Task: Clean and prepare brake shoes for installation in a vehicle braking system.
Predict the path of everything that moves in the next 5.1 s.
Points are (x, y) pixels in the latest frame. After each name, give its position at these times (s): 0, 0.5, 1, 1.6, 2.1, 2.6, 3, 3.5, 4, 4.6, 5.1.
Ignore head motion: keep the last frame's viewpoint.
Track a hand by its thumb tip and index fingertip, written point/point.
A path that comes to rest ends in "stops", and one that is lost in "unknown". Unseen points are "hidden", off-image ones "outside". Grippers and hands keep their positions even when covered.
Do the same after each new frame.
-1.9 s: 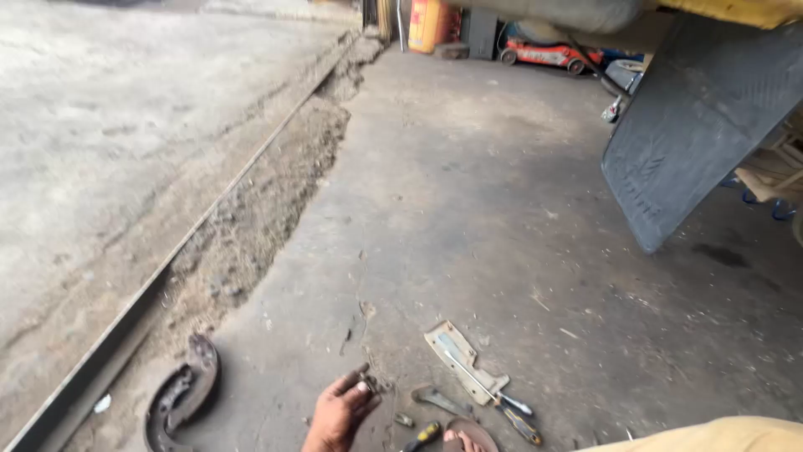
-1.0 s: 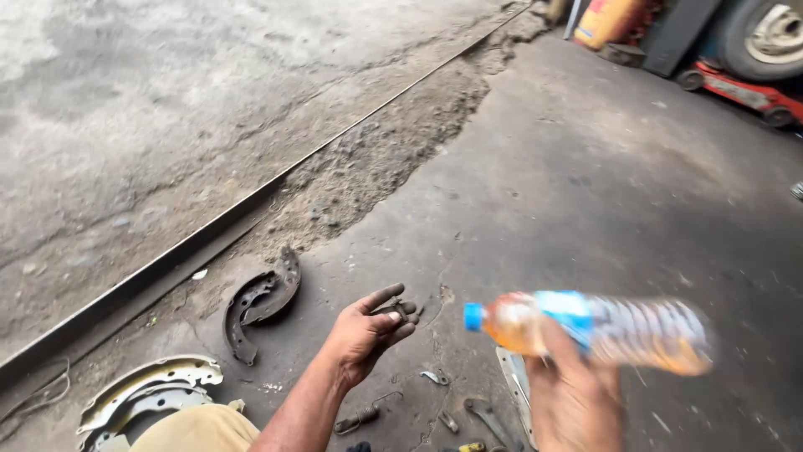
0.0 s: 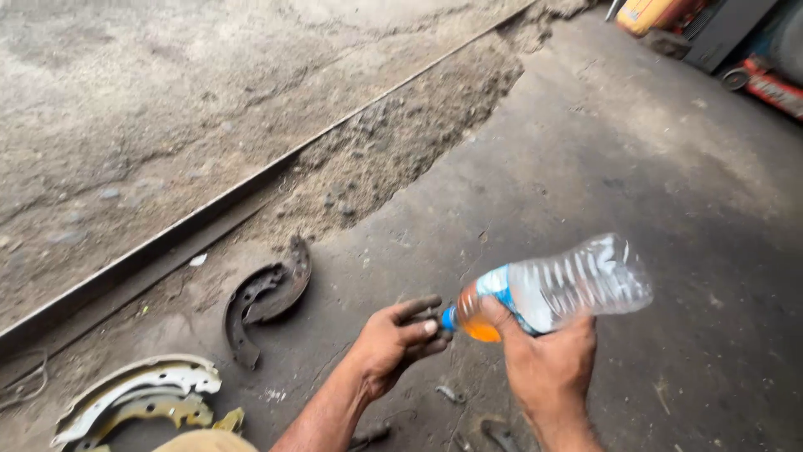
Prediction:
plastic bottle of orange liquid with blue cap: (550, 293) (553, 319) (555, 335) (575, 320) (548, 318) (510, 324) (552, 320) (567, 323) (572, 313) (585, 315) (589, 311)
threaded brake adjuster screw: (427, 320) (435, 323) (407, 334) (425, 333) (433, 334) (429, 329) (437, 332) (438, 329) (438, 333) (434, 331) (440, 339)
left hand: (432, 325)/(437, 303) (428, 321)/(436, 303) (412, 337)/(416, 319) (421, 338)/(426, 317) (435, 339)/(442, 320) (440, 336)/(448, 319) (441, 337)/(451, 321) (444, 333)/(451, 317) (449, 342)/(449, 316) (445, 342)/(447, 318) (452, 350)/(457, 330)

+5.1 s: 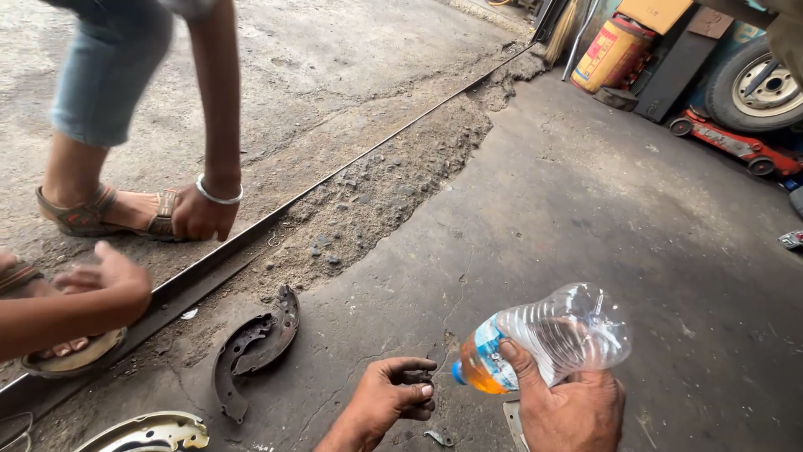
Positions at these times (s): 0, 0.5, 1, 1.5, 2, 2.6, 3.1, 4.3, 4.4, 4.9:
plastic bottle of orange liquid with blue cap: (542, 342) (541, 345) (546, 343) (553, 344) (553, 347) (549, 347) (568, 357) (581, 422) (572, 415) (562, 418)
small metal adjuster end cap: hidden hidden hidden hidden hidden outside outside outside outside (452, 446)
left hand: (428, 387)/(433, 366) (420, 379)/(430, 366) (426, 395)/(434, 370) (434, 396)/(430, 378) (425, 390)/(432, 376) (428, 393)/(427, 369) (425, 392)/(432, 370) (422, 403)/(423, 405) (419, 398)/(423, 393) outside
right hand: (503, 338)/(536, 330) (502, 342)/(535, 332) (505, 341)/(532, 329) (511, 342)/(549, 330) (513, 345)/(555, 329) (512, 353)/(548, 334) (529, 359)/(546, 342) (583, 403)/(533, 421) (574, 404)/(537, 404) (573, 410)/(537, 405)

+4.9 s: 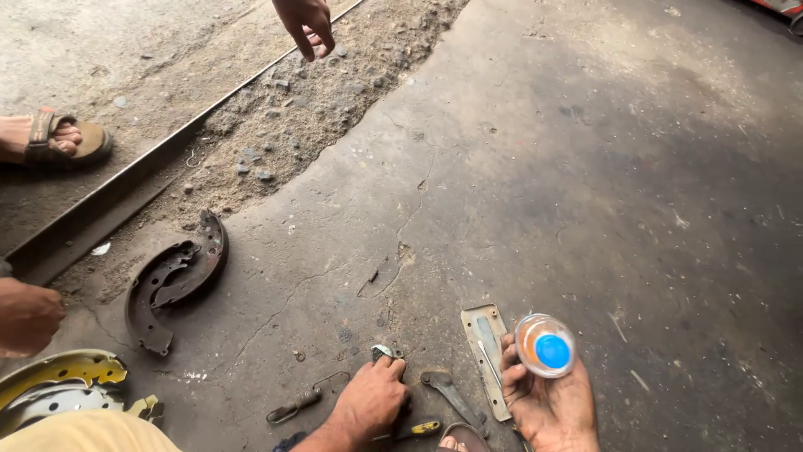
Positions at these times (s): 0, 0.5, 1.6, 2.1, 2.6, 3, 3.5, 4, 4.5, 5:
plastic bottle of orange liquid with blue cap: (546, 345) (563, 340) (446, 347) (433, 371) (341, 349) (384, 338) (458, 326) (457, 306) (478, 330) (478, 330)
small metal adjuster end cap: (414, 384) (403, 354) (397, 361) (382, 360) (386, 352) (390, 351) (390, 349) (366, 339) (382, 346) (399, 360)
left hand: (397, 404)/(397, 400) (411, 367)/(402, 356) (411, 376)/(401, 364) (405, 367)/(390, 356) (401, 363)/(386, 354) (402, 364)/(388, 355) (401, 362)/(386, 352) (371, 352)/(362, 340) (388, 360)/(379, 348) (387, 376)/(393, 355)
right hand: (557, 336)/(519, 334) (536, 312)/(555, 288) (496, 312)/(552, 291) (514, 300)/(553, 280) (463, 309)/(513, 285) (477, 307)/(535, 282) (505, 298)/(560, 288) (467, 305)/(443, 309) (472, 366)/(447, 365) (419, 356)/(412, 351)

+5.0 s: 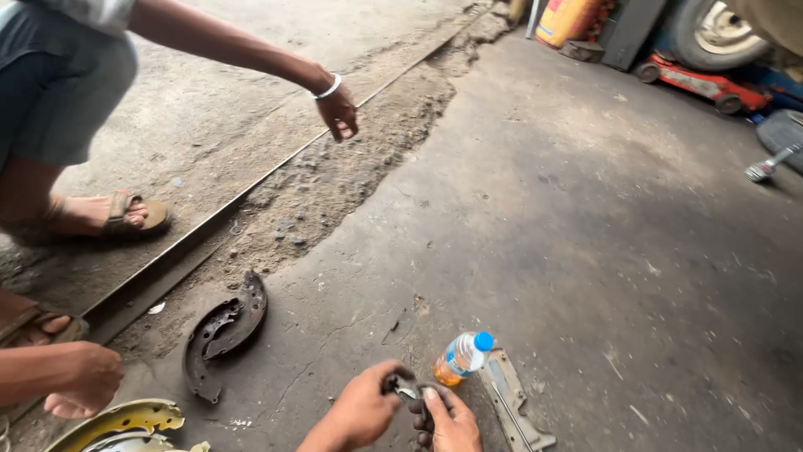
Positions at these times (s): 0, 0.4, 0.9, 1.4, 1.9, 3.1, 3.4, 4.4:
threaded brake adjuster screw: (403, 387) (409, 381) (413, 387) (415, 387) (417, 393) (434, 430) (434, 428) (425, 441)
small metal adjuster end cap: (409, 388) (432, 382) (423, 387) (433, 386) (429, 396) hidden hidden hidden
brake adjuster strut with hooked spring: hidden hidden hidden hidden hidden (368, 403) (384, 389) (385, 372)
left hand: (399, 403)/(404, 385) (399, 387)/(403, 378) (405, 392)/(406, 385) (403, 388)/(407, 383) (412, 399)/(413, 394) (367, 425)/(357, 404) (389, 405)/(386, 384) (389, 386)/(392, 370)
right hand: (427, 391)/(420, 388) (440, 386)/(438, 376) (430, 385)/(425, 389) (438, 392)/(432, 380) (424, 403)/(420, 387) (430, 434)/(437, 424) (431, 433)/(437, 425) (502, 384)/(460, 393)

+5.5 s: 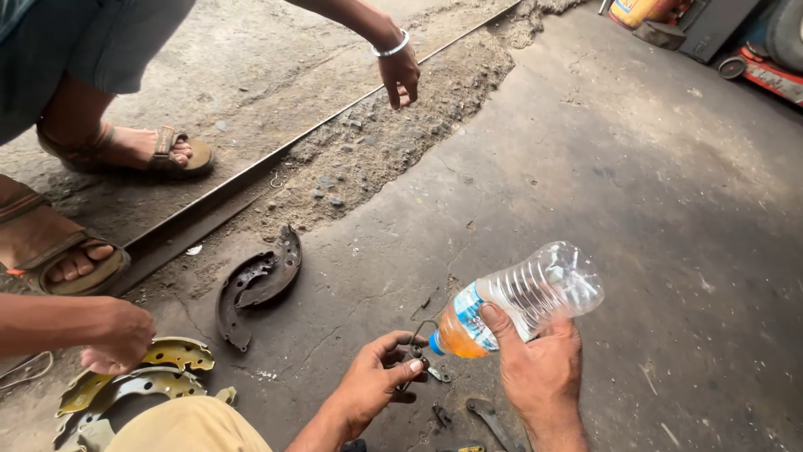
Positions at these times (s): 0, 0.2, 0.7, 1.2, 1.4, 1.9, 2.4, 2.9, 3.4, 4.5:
plastic bottle of orange liquid with blue cap: (517, 303) (519, 303) (520, 305) (515, 307) (516, 307) (534, 312) (478, 328) (486, 342) stops
threaded brake adjuster screw: (440, 414) (440, 414) (440, 414) (440, 414) (440, 414) (440, 414) (440, 414) (451, 398) (461, 372) (455, 393)
brake adjuster strut with hooked spring: (413, 358) (412, 360) (416, 356) (412, 354) (412, 354) (407, 352) (402, 345) (400, 338) (418, 362) (417, 394)
left hand: (421, 362)/(424, 345) (420, 362)/(422, 345) (421, 366)/(421, 347) (419, 370)/(419, 348) (418, 372)/(419, 348) (414, 365)/(416, 344) (409, 359)/(411, 338) (412, 357)/(412, 337) (428, 383)/(425, 361) (430, 411)/(426, 389)
right hand: (484, 308)/(504, 290) (485, 309)/(513, 289) (485, 313)/(512, 290) (476, 316)/(512, 291) (477, 315)/(513, 291) (525, 303)/(526, 301) (477, 327)/(463, 324) (456, 393)/(450, 387) (466, 355)/(459, 344) (447, 369)/(451, 368)

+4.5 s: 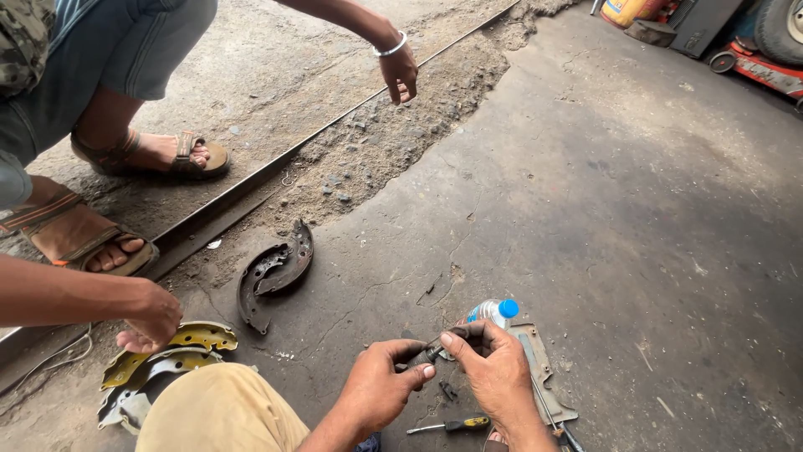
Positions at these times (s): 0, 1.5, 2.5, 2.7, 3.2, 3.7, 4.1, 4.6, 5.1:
threaded brake adjuster screw: (447, 342) (449, 359) (452, 358) (449, 355) (454, 358) (453, 357) (454, 356) (447, 355) (454, 350)
left hand: (431, 370)/(428, 355) (434, 375)/(434, 361) (429, 370)/(428, 358) (429, 369)/(428, 359) (429, 369)/(429, 358) (429, 370)/(429, 355) (430, 369)/(431, 355) (415, 360)/(420, 341) (424, 363)/(430, 343)
right hand: (447, 336)/(451, 338) (446, 369)/(455, 355) (447, 366)/(457, 354) (443, 363)/(457, 354) (449, 366)/(457, 360) (445, 364)/(459, 357) (447, 365)/(456, 359) (439, 353)/(444, 344) (449, 355)/(453, 346)

